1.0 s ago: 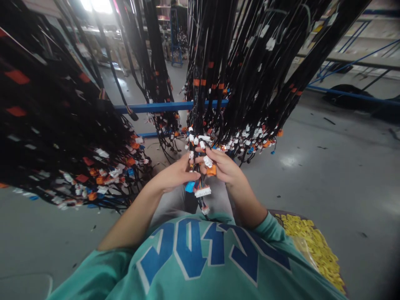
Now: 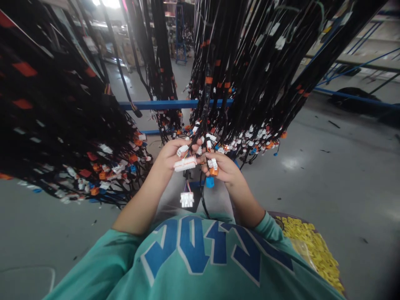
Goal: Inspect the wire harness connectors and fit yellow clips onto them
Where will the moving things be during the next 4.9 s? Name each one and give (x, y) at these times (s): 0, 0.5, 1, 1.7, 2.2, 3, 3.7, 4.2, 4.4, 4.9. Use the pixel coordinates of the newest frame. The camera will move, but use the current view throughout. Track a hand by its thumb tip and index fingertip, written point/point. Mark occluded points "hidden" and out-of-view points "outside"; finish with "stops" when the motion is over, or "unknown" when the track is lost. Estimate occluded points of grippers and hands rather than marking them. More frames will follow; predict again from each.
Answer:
black wire harness with connectors: (200, 140) (197, 136) (198, 133) (198, 131) (199, 133) (210, 146) (200, 151) (192, 152) (196, 151) (197, 147)
left hand: (193, 145)/(202, 140) (184, 137)/(199, 138) (181, 141)/(197, 142) (171, 142)/(188, 151) (171, 150)/(183, 154) (193, 153)/(199, 162) (202, 159)/(205, 158) (197, 160)/(201, 159) (200, 159)/(204, 158) (200, 155)/(204, 153)
right hand: (203, 156)/(202, 153) (207, 152)/(203, 153) (219, 148)/(209, 151) (223, 151)/(214, 151) (222, 158)/(213, 157) (229, 176)/(217, 176) (212, 169)/(204, 172) (211, 151)/(210, 156) (219, 147)/(220, 151) (216, 153)/(213, 161)

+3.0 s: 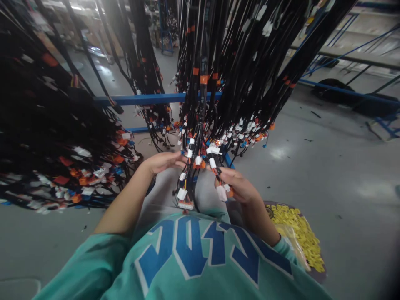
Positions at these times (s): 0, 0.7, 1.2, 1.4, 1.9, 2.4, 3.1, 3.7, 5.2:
black wire harness with connectors: (199, 143) (188, 149) (181, 150) (184, 149) (185, 145) stops
left hand: (182, 151)/(188, 160) (190, 158)/(194, 156) (186, 160)/(190, 158) (189, 158)/(193, 157) (188, 154)/(192, 151) (187, 155)/(188, 154) (179, 158)/(196, 150) (179, 153)/(191, 147) (185, 163)/(184, 162)
right hand: (219, 174)/(207, 174) (203, 167)/(194, 171) (201, 148)/(200, 153) (209, 143)/(210, 147) (205, 150)/(203, 159) (183, 189)/(173, 189) (196, 168)/(193, 168) (204, 174)/(193, 176) (195, 159)/(192, 169)

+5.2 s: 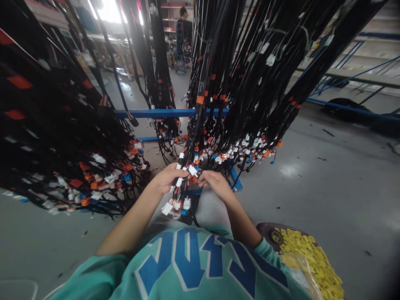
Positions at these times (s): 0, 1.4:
left hand: (190, 176)/(190, 174) (198, 190)/(194, 178)
right hand: (200, 172)/(197, 181) (200, 150)/(184, 147)

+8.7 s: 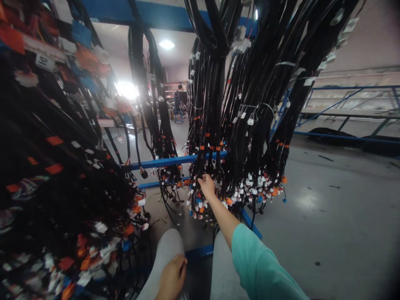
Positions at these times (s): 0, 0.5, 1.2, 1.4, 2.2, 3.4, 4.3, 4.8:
black wire harness with connectors: (201, 173) (200, 181) (196, 205) (195, 206) (199, 205) (207, 205) stops
left hand: (183, 264)/(187, 268) (183, 263)/(188, 267) (170, 250)/(170, 244) (170, 250)/(175, 246) (174, 225)/(192, 224) (217, 241)/(220, 234) (202, 238)/(203, 243) (214, 246)/(213, 245)
right hand: (199, 179)/(200, 178) (198, 188)/(199, 186) (195, 200)/(191, 207) (197, 201)/(191, 205) (206, 194)/(198, 192) (211, 206)/(204, 203) (212, 206)/(203, 202) (209, 203)/(200, 201)

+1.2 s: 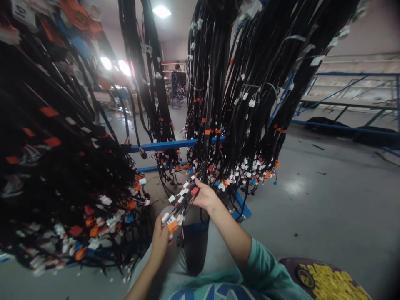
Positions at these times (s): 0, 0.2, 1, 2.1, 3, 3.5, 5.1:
black wire harness with connectors: (194, 183) (193, 183) (197, 181) (205, 180) (205, 181) (205, 181) (203, 176)
left hand: (170, 220)/(170, 216) (171, 219)/(175, 216) (175, 194)/(191, 195) (214, 207)/(217, 202) (200, 206)/(201, 210) (211, 213)/(209, 212) (201, 197)/(197, 190)
right hand: (193, 179)/(189, 184) (195, 179)/(189, 182) (203, 173)/(196, 172) (209, 182)/(201, 180) (209, 183)/(201, 179) (206, 180)/(198, 179) unknown

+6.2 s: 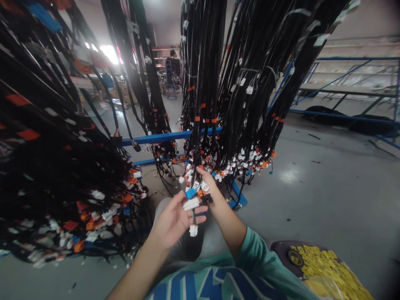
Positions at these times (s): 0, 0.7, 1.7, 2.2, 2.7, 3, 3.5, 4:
left hand: (186, 191)/(195, 193) (198, 204)/(196, 203) (187, 194)/(197, 208) (186, 197)/(195, 209) (186, 196)/(192, 212) (189, 196)/(197, 204) (193, 206)/(191, 206) (181, 196)/(186, 196)
right hand: (195, 168)/(189, 170) (195, 177)/(191, 175) (201, 185)/(191, 178) (200, 185)/(190, 179) (200, 187)/(193, 182) (201, 194)/(191, 184) (201, 202)/(194, 191) (201, 193)/(200, 191)

